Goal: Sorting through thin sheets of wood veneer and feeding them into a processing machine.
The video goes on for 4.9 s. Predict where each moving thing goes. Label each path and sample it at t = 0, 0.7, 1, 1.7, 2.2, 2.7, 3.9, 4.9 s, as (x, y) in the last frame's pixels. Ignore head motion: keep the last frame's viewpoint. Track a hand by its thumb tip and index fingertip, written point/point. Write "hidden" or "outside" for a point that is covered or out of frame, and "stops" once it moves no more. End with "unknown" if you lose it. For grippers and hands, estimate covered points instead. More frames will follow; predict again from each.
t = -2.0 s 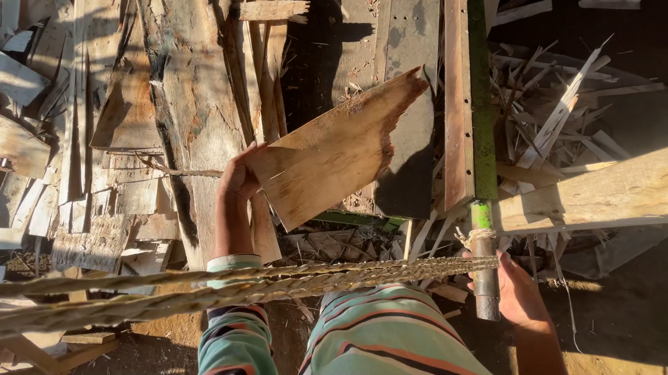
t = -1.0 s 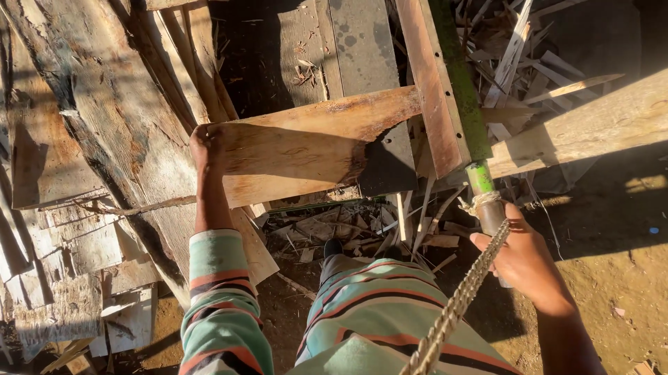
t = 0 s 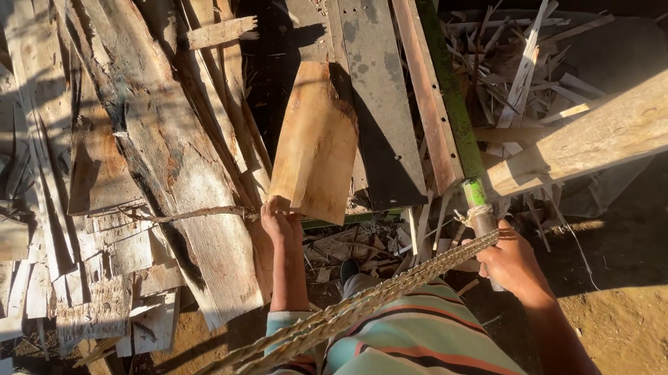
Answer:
short veneer sheet with jagged corner: (315, 146) (364, 147) (378, 133) (381, 107) (375, 103) (351, 134) (116, 184) hidden
green cutter blade lever with handle: (440, 99) (468, 100) (464, 106) (447, 90) (415, 96) (418, 106) outside outside
long veneer sheet with orange stain and knot: (167, 135) (167, 135) (167, 135) (167, 135) (167, 135) (167, 135) (167, 135) (118, 204)
braided rope: (360, 304) (268, 288) (286, 295) (372, 306) (302, 316) (261, 274) hidden hidden
left hand: (272, 200)/(274, 196) (344, 200)/(340, 184) (365, 180)/(352, 163) (365, 156)/(351, 141) (358, 152)/(348, 140) (345, 185)/(340, 178) (173, 252)/(158, 244) (217, 276)/(203, 271)
right hand: (468, 244)/(477, 237) (476, 245)/(482, 233) (479, 243)/(487, 230) (484, 237)/(495, 213) (453, 237)/(455, 222) (462, 230)/(474, 225) unknown

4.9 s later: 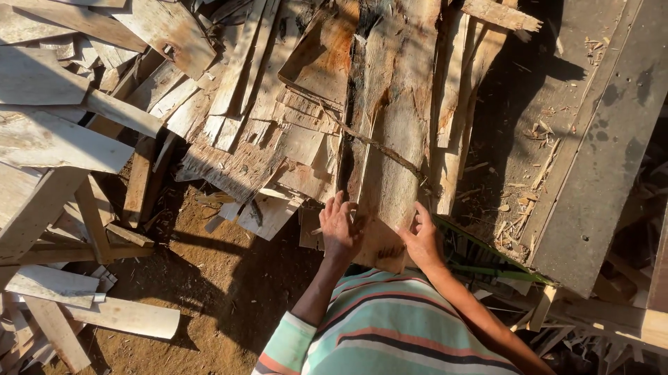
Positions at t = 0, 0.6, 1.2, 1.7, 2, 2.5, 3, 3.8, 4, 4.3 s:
long veneer sheet with orange stain and knot: (395, 109) (395, 109) (410, 108) (407, 109) (410, 112) (451, 111) (446, 150) (453, 136) (449, 138) (464, 138)
long dark bark-edged strip: (371, 143) (371, 143) (371, 143) (371, 143) (371, 143) (379, 140) (408, 144) (420, 139) (414, 140) (441, 148)
pale narrow veneer strip: hidden (443, 138) (459, 160) (454, 161) (461, 159) (496, 187) (506, 184) stops
left hand: (363, 218)/(354, 205) (437, 244)/(434, 215) (382, 217)/(361, 186) (387, 207)/(352, 177) (383, 217)/(358, 181) (393, 216)/(371, 191) (389, 204)/(379, 180) (403, 189)/(398, 181) (397, 199)/(392, 195) (417, 212)/(418, 207)
right hand: (398, 227)/(416, 203) (448, 217)/(446, 216) (466, 230)/(493, 218) (436, 241)/(485, 216) (472, 224)/(481, 224) (513, 256)/(515, 260) (479, 250)/(533, 239) (378, 252)/(416, 211) (384, 245)/(422, 211) (406, 194)/(431, 177)

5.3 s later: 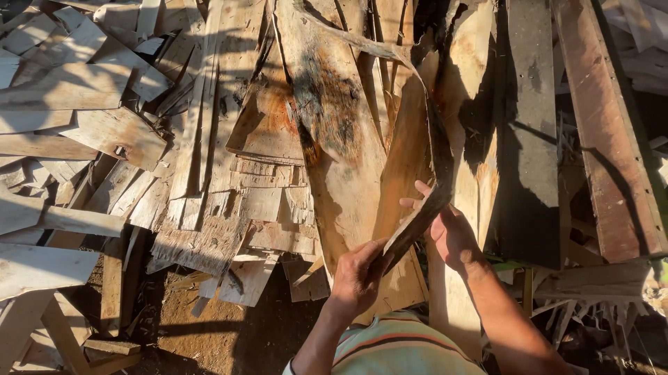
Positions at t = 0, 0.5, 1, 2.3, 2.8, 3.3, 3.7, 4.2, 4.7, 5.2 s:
long veneer sheet with orange stain and knot: (409, 156) (393, 166) (390, 169) (397, 105) (394, 113) (402, 141) (362, 169) (373, 172) (392, 153) (399, 140)
long dark bark-edged strip: (438, 146) (449, 161) (615, 33) hidden hidden hidden hidden hidden hidden hidden
ragged grey bark piece: hidden hidden hidden hidden hidden hidden (445, 106) (445, 106) (444, 77) (528, 4)
pale narrow veneer strip: (459, 177) (459, 177) (459, 177) (447, 160) (406, 141) (384, 213) hidden hidden hidden hidden
short pointed veneer offcut: (486, 187) (486, 187) (486, 187) (497, 116) (457, 121) (432, 124) (392, 206) stops
left hand: (386, 251)/(388, 235) (401, 266)/(401, 250) (364, 249)/(340, 224) (354, 145)/(367, 122) (318, 126)/(332, 103) (354, 173)/(358, 161) (297, 214)/(313, 195) (408, 184)/(393, 155) (398, 186)/(378, 156) (394, 181)/(373, 149)
right hand: (443, 197)/(423, 184) (457, 203)/(463, 191) outside (434, 191)/(445, 183) (399, 154)/(429, 125) (390, 200)/(402, 201) (377, 275)/(367, 271) (448, 166)/(468, 152) (440, 154)/(443, 145) (557, 64)/(558, 60)

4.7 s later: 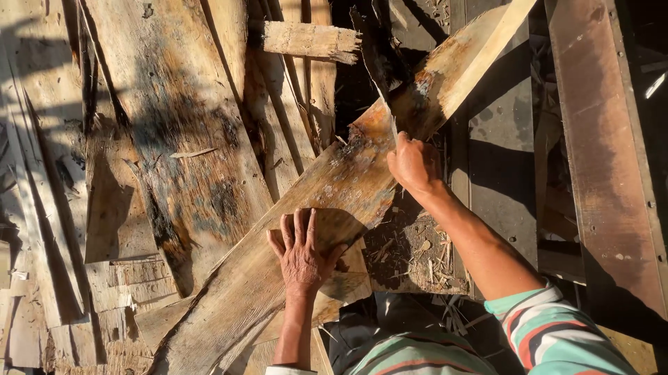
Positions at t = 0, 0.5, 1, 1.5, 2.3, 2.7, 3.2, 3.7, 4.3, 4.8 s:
long veneer sheet with orange stain and knot: (329, 198) (334, 181) (341, 183) (339, 174) (338, 189) (340, 198) (340, 193) (354, 183) (279, 231) (239, 212)
ragged grey bark piece: (378, 68) outside outside hidden hidden hidden hidden hidden hidden hidden
small rectangular veneer scrap: (310, 42) (310, 42) (310, 42) (310, 42) (310, 42) (338, 52) hidden hidden hidden hidden
left hand: (345, 244)/(311, 209) (339, 246)/(300, 209) (316, 206)/(273, 191) (316, 203)/(273, 188) (296, 203)/(282, 192) (296, 212)/(285, 201) (304, 194)/(299, 192) (332, 219)/(291, 179) (236, 249)/(235, 251) (153, 237)/(132, 221)
right hand: (395, 153)/(397, 137) (550, 42)/(551, 31) (445, 44)/(450, 42) unknown

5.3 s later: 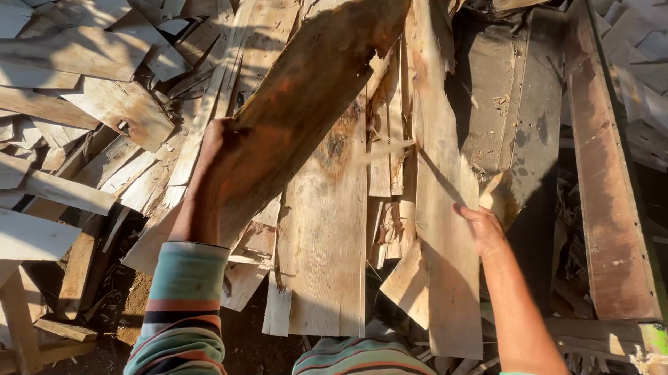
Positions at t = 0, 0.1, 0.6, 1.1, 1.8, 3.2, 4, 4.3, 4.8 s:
green cutter blade lever with handle: (611, 177) (611, 177) (611, 177) (611, 177) (611, 177) (639, 226) (631, 222) (564, 212) (581, 217)
long veneer sheet with orange stain and knot: (287, 115) (251, 117) (257, 136) (262, 156) (348, 147) (515, 203) (513, 197) (512, 197) (500, 204)
pale narrow veneer strip: (447, 198) (481, 227) (417, 197) (415, 168) stops
short pointed veneer offcut: (409, 281) (409, 281) (409, 281) (434, 249) hidden hidden hidden hidden hidden
braided rope: hidden hidden hidden hidden hidden (428, 349) outside (387, 369) outside
left hand: (232, 123)/(244, 123) (212, 134)/(217, 131) (236, 155)/(236, 152) (243, 187)/(238, 180) (328, 175)/(322, 179) (476, 290)/(471, 265) (475, 269)/(472, 250) (477, 273)/(474, 253) (455, 274)/(453, 251)
right hand: (458, 206)/(468, 208) (482, 222)/(474, 224) (437, 157)/(452, 160) (425, 287)/(455, 287) (422, 226)/(440, 214) outside/(603, 347) (599, 367)/(607, 343) (519, 353)/(526, 346) (538, 352)/(546, 347)

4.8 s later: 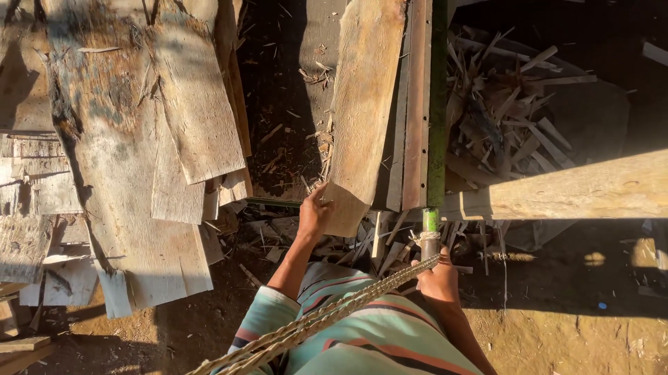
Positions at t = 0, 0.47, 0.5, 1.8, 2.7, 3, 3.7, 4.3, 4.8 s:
green cutter blade lever with handle: (426, 104) (419, 116) (421, 116) (450, 116) (441, 115) (442, 117) (444, 120) (422, 111) (439, 109)
long veneer sheet with orange stain and knot: (363, 109) (321, 148) (318, 148) (370, 115) (387, 101) (391, 104) (392, 110) (385, 107) (373, 116)
braided rope: (324, 316) (323, 311) (322, 309) (226, 309) (317, 322) (327, 328) (344, 327) (332, 318) (345, 318)
left hand: (331, 205)/(326, 180) (275, 272)/(272, 251) (278, 271)/(268, 250) (352, 186)/(338, 158) (367, 161)/(352, 134) (372, 163)/(356, 134) (372, 161)/(359, 133) (360, 156)/(351, 126) (351, 167)/(342, 154)
right hand: (413, 262)/(425, 252) (417, 274)/(431, 258) (418, 274)/(432, 258) (432, 276)/(445, 259) (431, 269)/(448, 251) (430, 273)/(447, 259) (432, 271)/(450, 254) (407, 254)/(417, 247) (421, 266)/(437, 257)

